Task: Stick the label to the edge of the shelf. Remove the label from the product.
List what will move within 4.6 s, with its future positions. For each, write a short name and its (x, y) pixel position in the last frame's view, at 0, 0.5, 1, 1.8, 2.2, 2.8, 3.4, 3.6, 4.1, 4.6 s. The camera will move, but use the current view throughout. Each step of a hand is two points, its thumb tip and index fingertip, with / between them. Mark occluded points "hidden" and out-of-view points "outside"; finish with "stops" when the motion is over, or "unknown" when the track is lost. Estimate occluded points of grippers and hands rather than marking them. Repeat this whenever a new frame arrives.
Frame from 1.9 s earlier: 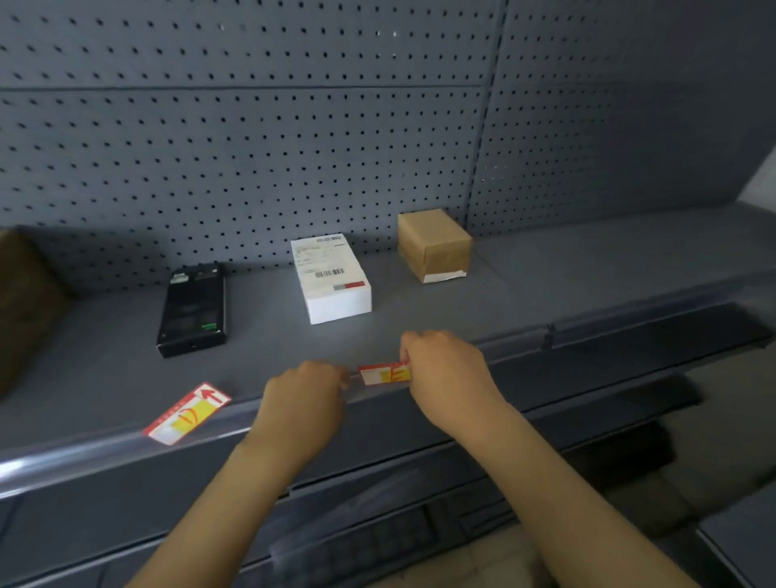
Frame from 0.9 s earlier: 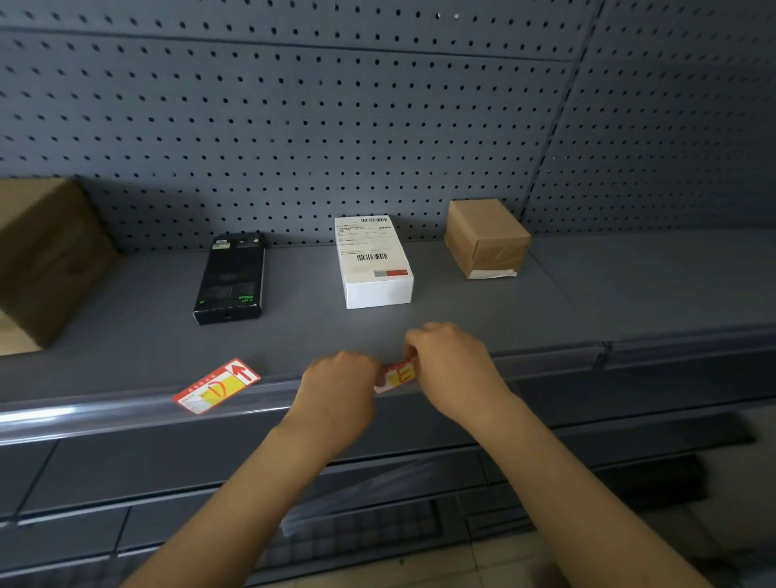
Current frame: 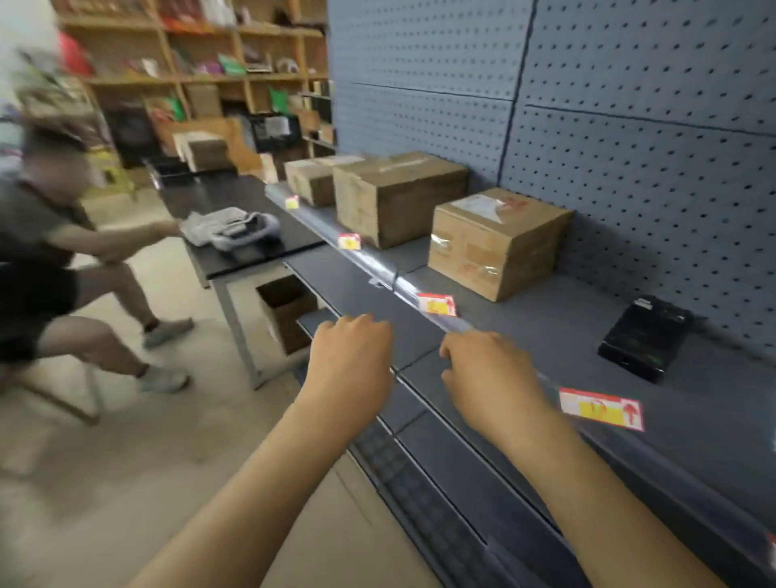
red and yellow label marked F: hidden (324, 161) (324, 161) (324, 161) (323, 159) (324, 155) (296, 193) (272, 239) (278, 397) outside
left hand: (382, 351)/(387, 335) (158, 309)/(170, 293) (199, 216)/(205, 210) (266, 160)/(276, 155) (300, 146)/(308, 142) (315, 146)/(324, 145) (297, 173)/(306, 173) (276, 220)/(288, 218) (306, 355)/(324, 364) outside
right hand: (451, 365)/(442, 348) (228, 298)/(228, 285) (242, 211)/(248, 206) (294, 161)/(297, 165) (327, 150)/(332, 155) (323, 150)/(329, 148) (285, 188)/(295, 189) (254, 235)/(268, 234) (240, 394)/(263, 400) outside

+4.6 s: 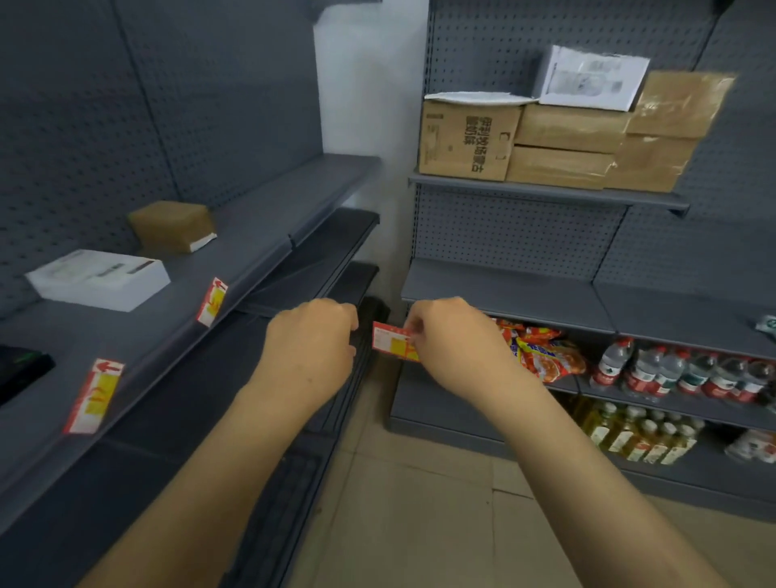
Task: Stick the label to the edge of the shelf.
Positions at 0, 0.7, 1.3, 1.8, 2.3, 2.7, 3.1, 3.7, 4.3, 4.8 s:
red and yellow label marked F: (396, 342) (357, 248) (319, 242) (281, 236) (274, 238) (278, 237) (276, 239) (268, 256) (273, 246) (277, 248)
left hand: (353, 341)/(357, 315) (322, 243)/(316, 234) (294, 250)/(284, 250) (266, 257)/(259, 253) (280, 284)/(270, 265) (277, 282)/(270, 261) (285, 287)/(272, 263) (295, 293)/(278, 268) (275, 271)/(266, 258) (266, 262)/(267, 259)
right hand: (417, 334)/(409, 328) (370, 235)/(363, 235) (323, 230)/(318, 232) (287, 227)/(281, 228) (277, 228)/(271, 232) (278, 226)/(276, 232) (274, 228)/(271, 233) (266, 245)/(255, 247) (276, 230)/(266, 230) (280, 236)/(280, 238)

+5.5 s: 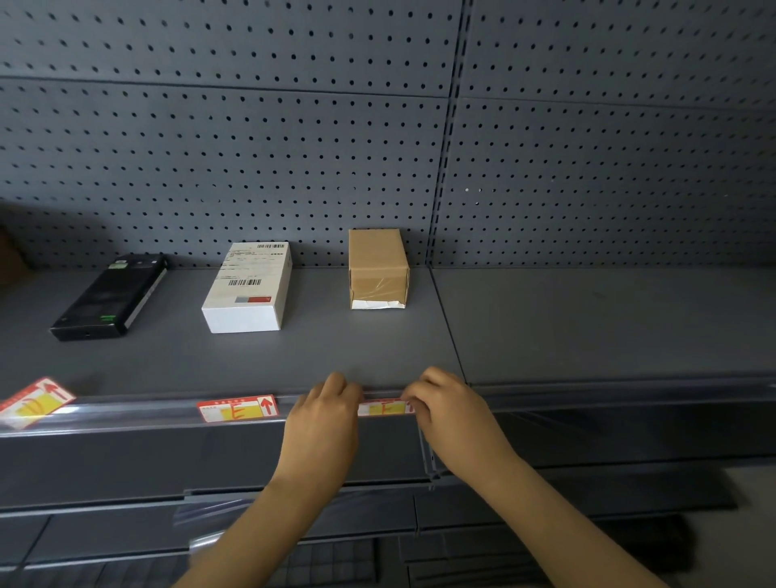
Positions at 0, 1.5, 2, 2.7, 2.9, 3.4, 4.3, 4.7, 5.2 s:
red and yellow label marked E: (238, 409) (231, 415) (236, 414) (262, 412) stops
red and yellow label marked D: (33, 402) (33, 402) (33, 402) (33, 402) (41, 403) (59, 412) (73, 423) (80, 422) (123, 418)
left hand: (342, 448)/(354, 425) (167, 446)/(175, 431) (171, 443)/(180, 429) (77, 469)/(86, 443) (4, 441)/outside outside outside outside outside
right hand: (416, 403)/(403, 398) (254, 415)/(245, 413) (258, 415)/(248, 418) (153, 436)/(124, 420) (29, 391)/(15, 360) (27, 391)/(34, 398) (58, 428)/(44, 426) (66, 457)/(50, 439) outside

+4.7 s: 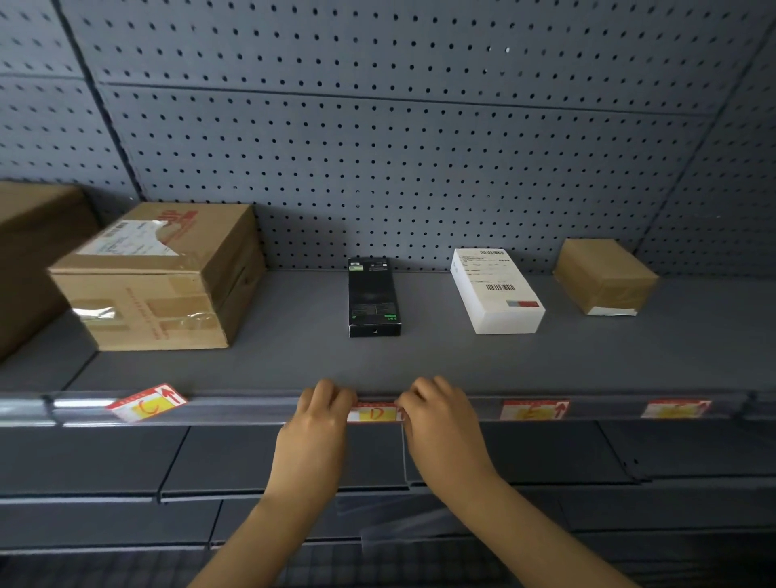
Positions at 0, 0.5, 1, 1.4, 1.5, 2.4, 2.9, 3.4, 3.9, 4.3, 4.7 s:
red and yellow label marked D: (375, 412) (407, 410) stops
red and yellow label marked C: (147, 402) (147, 402) (150, 405) (166, 409) (169, 411) (140, 415) (176, 413) stops
left hand: (328, 455)/(346, 423) (256, 446)/(267, 423) (82, 437)/(93, 422) (103, 442)/(98, 429) (96, 438)/(94, 430) (40, 451)/(46, 429) outside outside outside outside outside
right hand: (412, 444)/(402, 427) (334, 437)/(326, 431) (167, 405)/(154, 401) (169, 404)/(157, 410) (174, 416)/(157, 419) (135, 475)/(108, 449) outside outside outside outside outside

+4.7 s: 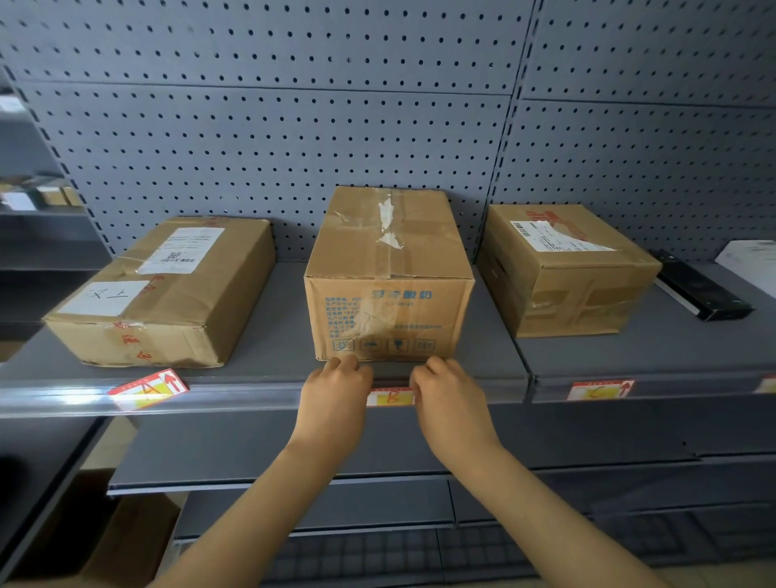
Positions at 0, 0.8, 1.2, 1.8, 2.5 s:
red and yellow label marked A: (148, 389) (148, 389) (131, 394) (139, 399) (141, 402)
left hand: (332, 439)/(353, 418) (136, 407)/(144, 389) (85, 389)/(98, 376) (63, 444)/(79, 420) (66, 444)/(80, 421)
right hand: (432, 418)/(418, 406) (223, 386)/(216, 373) (151, 388)/(144, 380) (174, 414)/(153, 401) (172, 405)/(160, 403)

